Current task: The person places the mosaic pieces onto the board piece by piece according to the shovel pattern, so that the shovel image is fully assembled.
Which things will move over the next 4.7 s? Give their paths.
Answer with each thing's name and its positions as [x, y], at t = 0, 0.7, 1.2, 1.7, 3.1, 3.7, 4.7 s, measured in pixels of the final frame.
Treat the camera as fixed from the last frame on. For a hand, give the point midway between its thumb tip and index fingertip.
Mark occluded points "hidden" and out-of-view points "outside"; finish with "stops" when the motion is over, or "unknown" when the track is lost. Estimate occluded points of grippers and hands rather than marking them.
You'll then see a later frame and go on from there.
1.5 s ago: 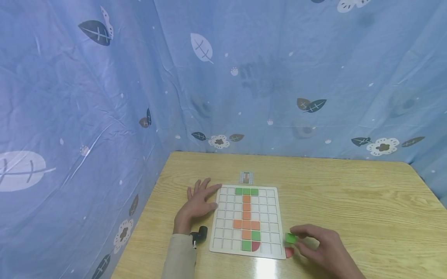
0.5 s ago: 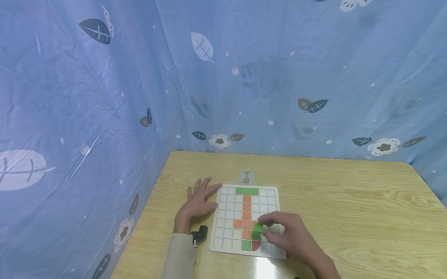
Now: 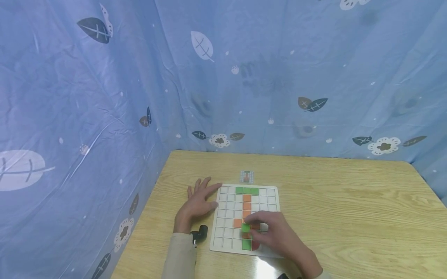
green square mosaic tile: [246, 228] [238, 232] stops
red quarter-circle mosaic tile: [289, 251] [289, 251] [289, 251] [289, 251] [289, 251] [290, 252] [290, 262]
right hand: [249, 231] [240, 235] [239, 234] [240, 235] [283, 248] [293, 256] [291, 267]

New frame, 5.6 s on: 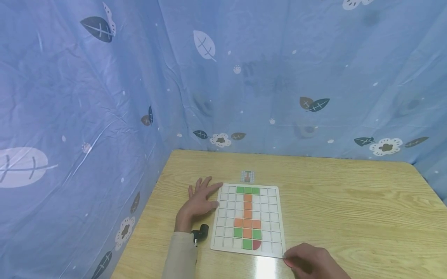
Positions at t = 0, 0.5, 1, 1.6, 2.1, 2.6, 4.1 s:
red quarter-circle mosaic tile: [288, 263] [288, 262] [277, 248] [257, 236] [245, 236] [240, 241] hidden
right hand: [287, 266] [290, 266] [278, 253] [260, 239] [245, 240] [242, 246] [238, 246]

